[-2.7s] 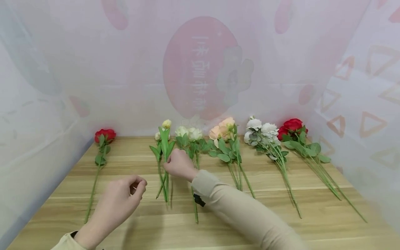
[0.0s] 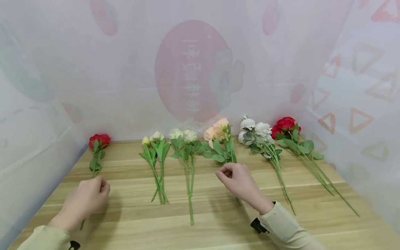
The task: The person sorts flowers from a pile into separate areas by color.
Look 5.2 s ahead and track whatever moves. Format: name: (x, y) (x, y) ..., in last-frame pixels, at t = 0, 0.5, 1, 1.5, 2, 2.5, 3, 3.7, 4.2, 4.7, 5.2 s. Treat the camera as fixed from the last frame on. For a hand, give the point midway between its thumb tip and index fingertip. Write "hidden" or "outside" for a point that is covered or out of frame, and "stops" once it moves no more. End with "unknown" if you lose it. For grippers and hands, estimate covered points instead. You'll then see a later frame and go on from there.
red rose: (94, 172) (94, 172) (94, 172) (102, 165) (128, 146) (166, 147) (207, 147) (252, 141) (301, 127) (303, 139) (303, 145)
right hand: (212, 175) (214, 174) (214, 173) (214, 174) (208, 174) (193, 172) (196, 165) (241, 161) (291, 145) (308, 149) (309, 155)

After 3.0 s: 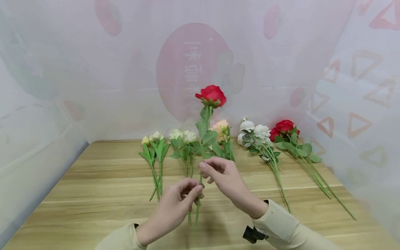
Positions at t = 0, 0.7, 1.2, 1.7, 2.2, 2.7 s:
red rose: (205, 147) (250, 143) (299, 130) (300, 142) (301, 147) (301, 149)
left hand: (198, 188) (177, 186) (155, 184) (159, 190) (156, 192) (157, 194)
right hand: (194, 166) (239, 162) (289, 147) (306, 152) (307, 158) (300, 162)

